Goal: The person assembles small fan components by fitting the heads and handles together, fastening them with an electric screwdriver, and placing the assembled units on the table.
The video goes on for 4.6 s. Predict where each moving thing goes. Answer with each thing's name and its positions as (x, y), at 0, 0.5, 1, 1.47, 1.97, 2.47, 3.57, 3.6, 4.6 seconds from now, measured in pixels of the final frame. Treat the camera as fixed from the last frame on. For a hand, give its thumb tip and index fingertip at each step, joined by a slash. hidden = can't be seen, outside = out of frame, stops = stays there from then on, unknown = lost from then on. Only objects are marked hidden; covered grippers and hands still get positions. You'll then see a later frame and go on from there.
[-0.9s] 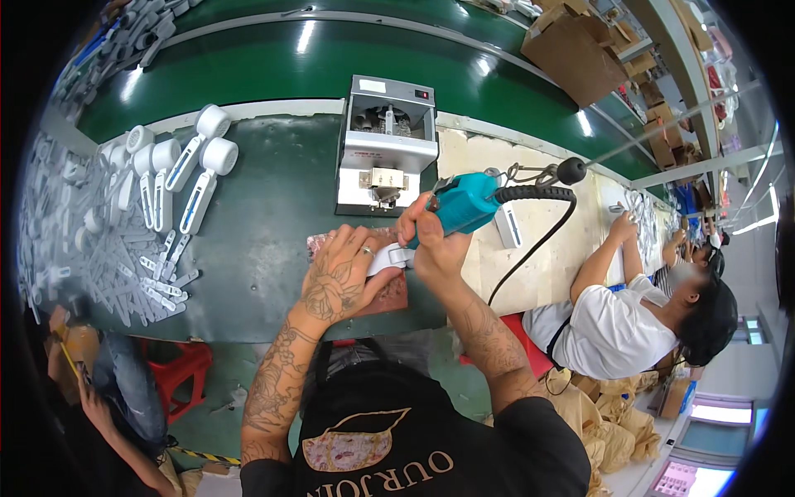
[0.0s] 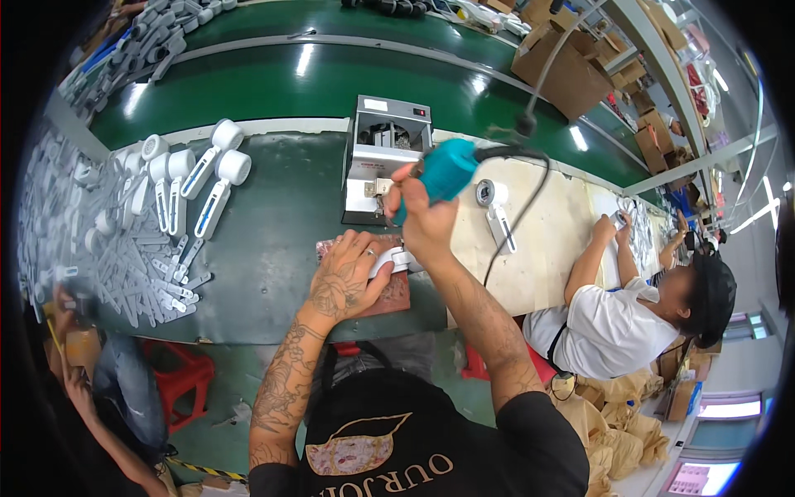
teal electric screwdriver: (440, 174) (473, 230) (465, 230) (539, 295) (528, 306) (525, 304) (441, 164) (441, 164) (455, 210)
white handheld fan: (391, 261) (390, 263) (389, 259) (256, 226) (211, 222) stops
white handheld fan: (496, 211) (496, 211) (496, 211) (496, 211) (496, 211) (537, 222) (392, 265) (392, 264) (392, 256)
left hand: (390, 267)/(383, 250) (391, 268)/(388, 252) (392, 267)/(394, 242) (248, 256)/(238, 239) (502, 238)/(475, 227) (480, 233)/(472, 218) (400, 274)/(393, 247) (399, 274)/(392, 247) (398, 274)/(384, 251)
right hand: (410, 179)/(402, 179) (439, 236)/(427, 223) (429, 236)/(424, 232) (528, 312)/(486, 281) (512, 324)/(484, 290) (513, 315)/(488, 288) (407, 171)/(399, 166) (407, 171)/(398, 167) (420, 216)/(415, 215)

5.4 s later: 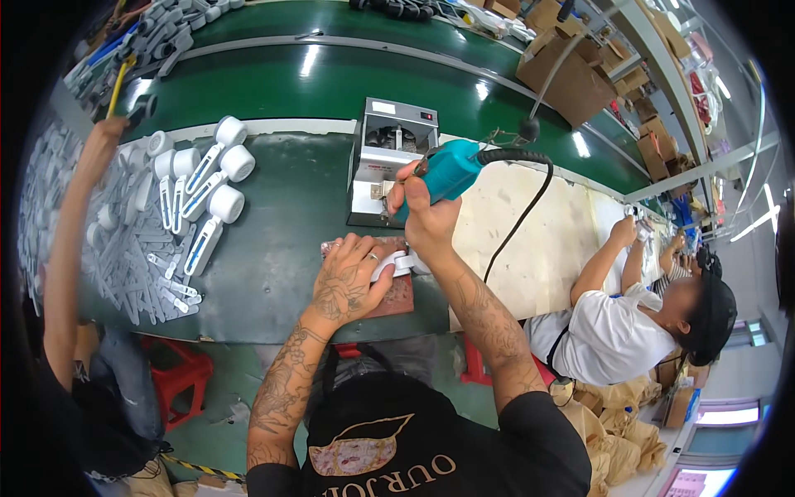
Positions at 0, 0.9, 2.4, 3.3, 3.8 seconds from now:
teal electric screwdriver: (445, 173) (474, 234) (497, 250) (487, 216) (487, 216)
white handheld fan: (395, 263) (401, 259) (256, 186) (250, 192) (250, 192)
left hand: (391, 270)/(391, 250) (393, 267)/(395, 250) (265, 237)/(248, 207) (257, 250)/(249, 241) (259, 250)/(249, 245)
right hand: (415, 179)/(408, 176) (431, 249)/(429, 241) (465, 251)/(457, 239) (652, 103)/(648, 91) outside

